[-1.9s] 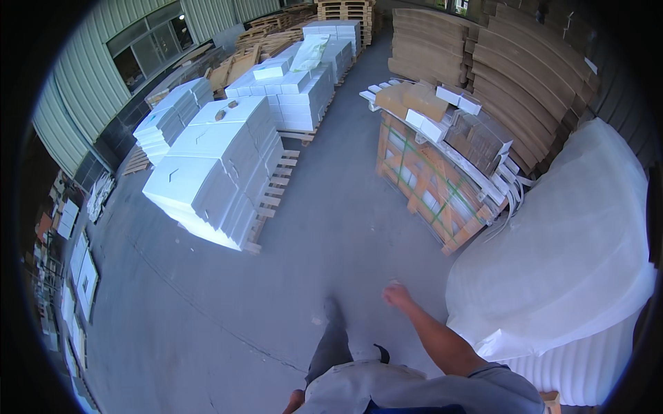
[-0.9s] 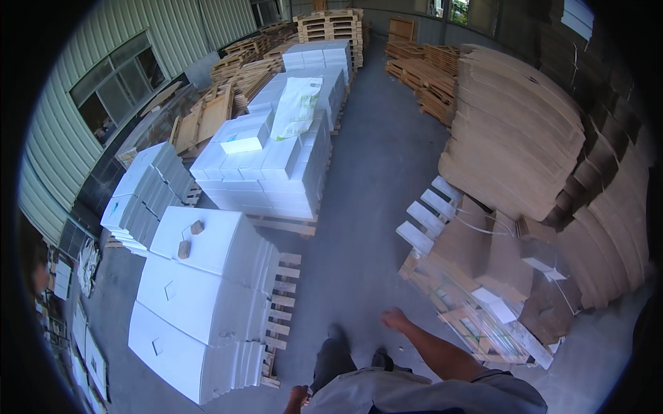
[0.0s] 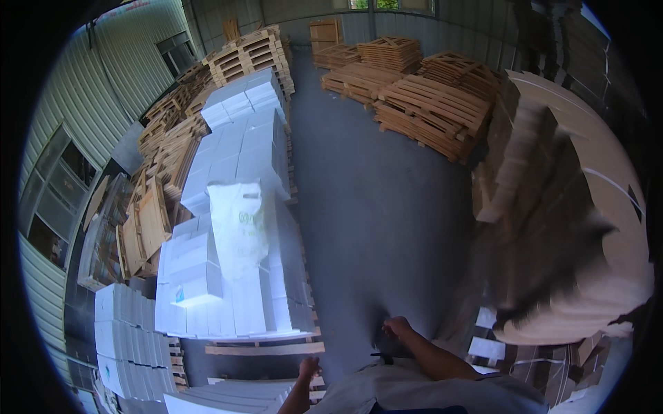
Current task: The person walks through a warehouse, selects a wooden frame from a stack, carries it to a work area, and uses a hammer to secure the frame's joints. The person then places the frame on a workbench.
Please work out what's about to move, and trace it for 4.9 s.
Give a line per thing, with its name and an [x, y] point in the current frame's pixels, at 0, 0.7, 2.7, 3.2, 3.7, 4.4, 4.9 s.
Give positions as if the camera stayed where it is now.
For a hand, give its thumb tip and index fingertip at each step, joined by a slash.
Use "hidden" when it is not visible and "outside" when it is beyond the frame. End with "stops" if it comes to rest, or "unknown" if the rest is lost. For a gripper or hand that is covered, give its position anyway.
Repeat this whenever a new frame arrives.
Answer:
left hand: [320, 370]/[317, 366] [311, 232]/[309, 234] [295, 103]/[295, 104] [288, 86]/[288, 87] [299, 69]/[299, 72] [300, 61]/[300, 63] [296, 60]/[295, 61]
right hand: [382, 324]/[382, 329] [396, 233]/[395, 237] [335, 82]/[336, 83] [334, 85]/[333, 85] [327, 74]/[327, 74] [326, 67]/[325, 68] [330, 61]/[329, 60]

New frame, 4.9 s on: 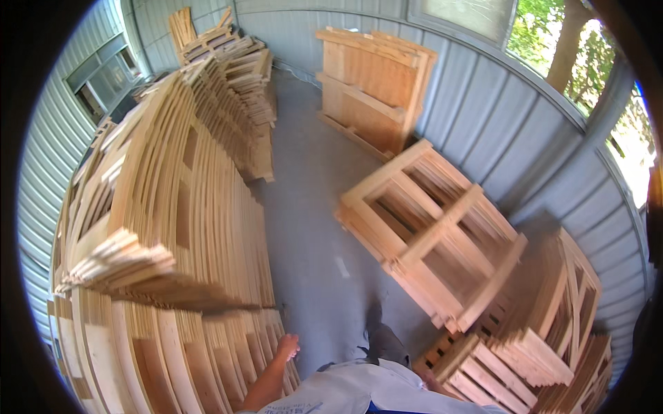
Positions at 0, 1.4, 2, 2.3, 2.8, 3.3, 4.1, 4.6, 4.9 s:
left hand: [297, 335]/[296, 342] [259, 164]/[259, 167] [265, 75]/[265, 79] [267, 63]/[266, 65] [263, 59]/[261, 61] [258, 59]/[253, 61] [261, 61]/[254, 63] [250, 62]/[246, 65] [234, 68]/[234, 70]
right hand: [422, 358]/[420, 360] [346, 130]/[347, 130] [311, 94]/[312, 96] [301, 86]/[302, 89] [299, 62]/[299, 64] [302, 58]/[303, 59] [272, 55]/[273, 56] [267, 61]/[269, 61] [250, 62]/[251, 63]

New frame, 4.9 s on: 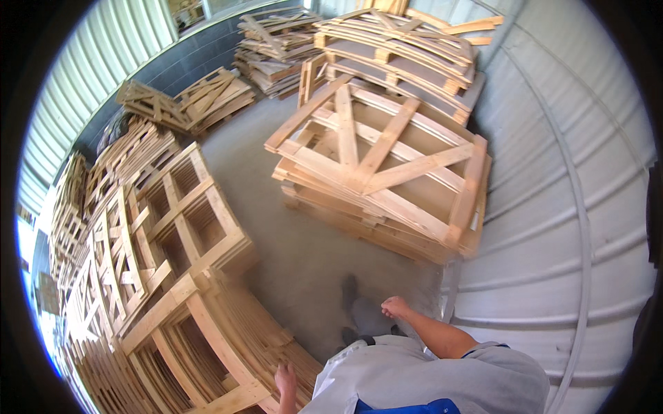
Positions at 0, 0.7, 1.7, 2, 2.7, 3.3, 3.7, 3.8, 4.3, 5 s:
wooden frame with diagonal braces: [399, 31] [399, 31] [399, 31] [399, 31] [399, 31] [396, 28] [387, 29] [379, 30] [369, 38] [388, 44]
left hand: [289, 365]/[287, 367] [252, 295]/[248, 298] [203, 167]/[204, 171] [211, 145]/[212, 150] [245, 117]/[244, 120] [262, 96]/[261, 100] [269, 85]/[268, 89] [275, 77]/[275, 81] [324, 30]/[325, 34] [342, 44]/[344, 49]
right hand: [383, 307]/[383, 309] [310, 185]/[311, 191] [278, 147]/[287, 148] [287, 145]/[292, 150] [336, 27]/[339, 32] [342, 25]/[353, 25] [341, 28]/[349, 25] [334, 32]/[342, 28] [302, 59]/[318, 49] [305, 66]/[323, 62]

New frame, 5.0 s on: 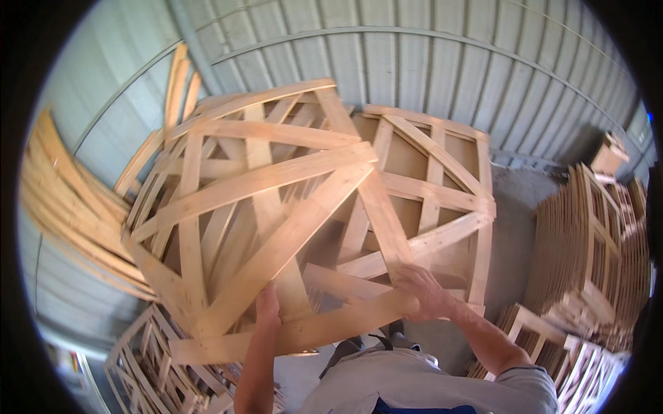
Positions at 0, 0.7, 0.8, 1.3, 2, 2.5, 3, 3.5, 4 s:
wooden frame with diagonal braces: [266, 191] [266, 195] [268, 193] [307, 199] [397, 179] [442, 192] [431, 197] stops
left hand: [272, 282]/[275, 279] [270, 251]/[256, 254] [271, 252]/[258, 258] [303, 269]/[291, 283] [389, 249]/[371, 261] [416, 275]/[407, 258] [393, 281]/[387, 265] [390, 281]/[387, 269] [262, 268]/[240, 255]
right hand: [411, 312]/[403, 279] [394, 247]/[402, 254] [397, 254]/[402, 262] [425, 290]/[425, 293] [481, 293]/[477, 303] [485, 277]/[497, 277] [475, 294]/[486, 298] [477, 298]/[484, 301] [455, 292]/[462, 281]

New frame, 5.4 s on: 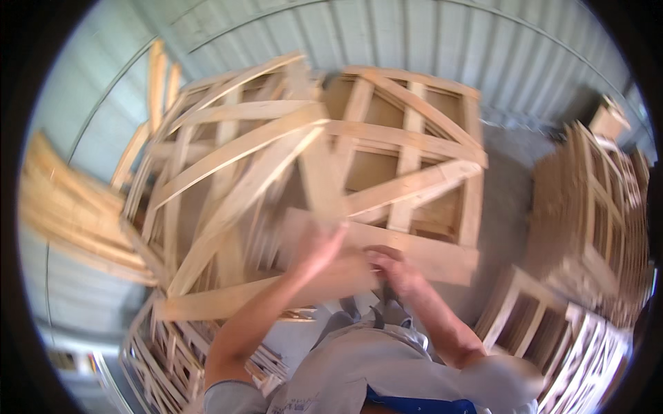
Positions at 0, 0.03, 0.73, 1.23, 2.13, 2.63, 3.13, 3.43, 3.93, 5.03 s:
wooden frame with diagonal braces: [228, 164] [228, 167] [242, 174] [275, 179] [397, 126] [399, 142] stops
wooden frame with cross slats: hidden hidden hidden hidden [187, 153] [187, 153] [187, 153] [183, 152] [185, 137] [214, 174]
left hand: [341, 226]/[323, 222] [347, 227]/[328, 222] [226, 214]/[224, 230] [270, 247]/[265, 263] [379, 195]/[362, 208] [354, 226]/[342, 212] [218, 247]/[195, 239] [218, 250]/[199, 241] [185, 227]/[168, 219] [319, 289]/[285, 282]
right hand: [367, 258]/[360, 254] [372, 255]/[366, 252] [372, 247]/[374, 252] [406, 274]/[414, 278] [475, 280]/[468, 290] [471, 241]/[481, 239] [399, 267]/[402, 259] [395, 265]/[397, 261] [388, 278]/[390, 275] [358, 274]/[354, 275]

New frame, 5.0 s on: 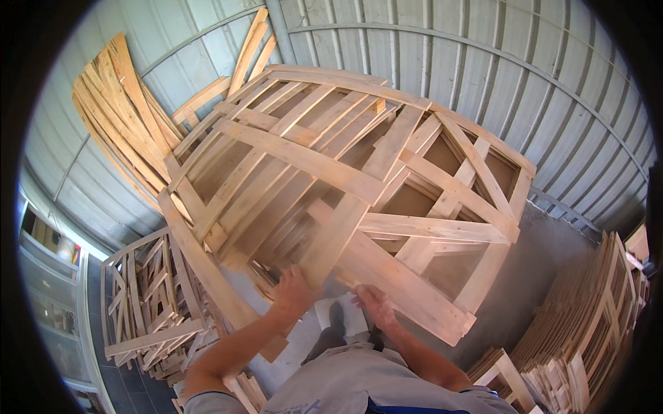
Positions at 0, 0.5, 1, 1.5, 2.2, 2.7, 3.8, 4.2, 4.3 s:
wooden frame with cross slats: [275, 150] [265, 147] [265, 147] [270, 143] [282, 186] [296, 195] [326, 198] [378, 172] [408, 175]
left hand: [322, 288]/[295, 268] [278, 279]/[265, 263] [197, 258]/[205, 257] [198, 252]/[205, 252] [252, 333]/[262, 328] [278, 345]/[289, 342] [290, 351]/[302, 351] stops
right hand: [362, 292]/[358, 291] [324, 294]/[319, 294] [322, 302]/[324, 296] [323, 295]/[325, 292] [423, 326]/[422, 324] [424, 327]/[437, 322] [304, 227]/[302, 227] [341, 220]/[337, 216] [366, 227]/[362, 220]

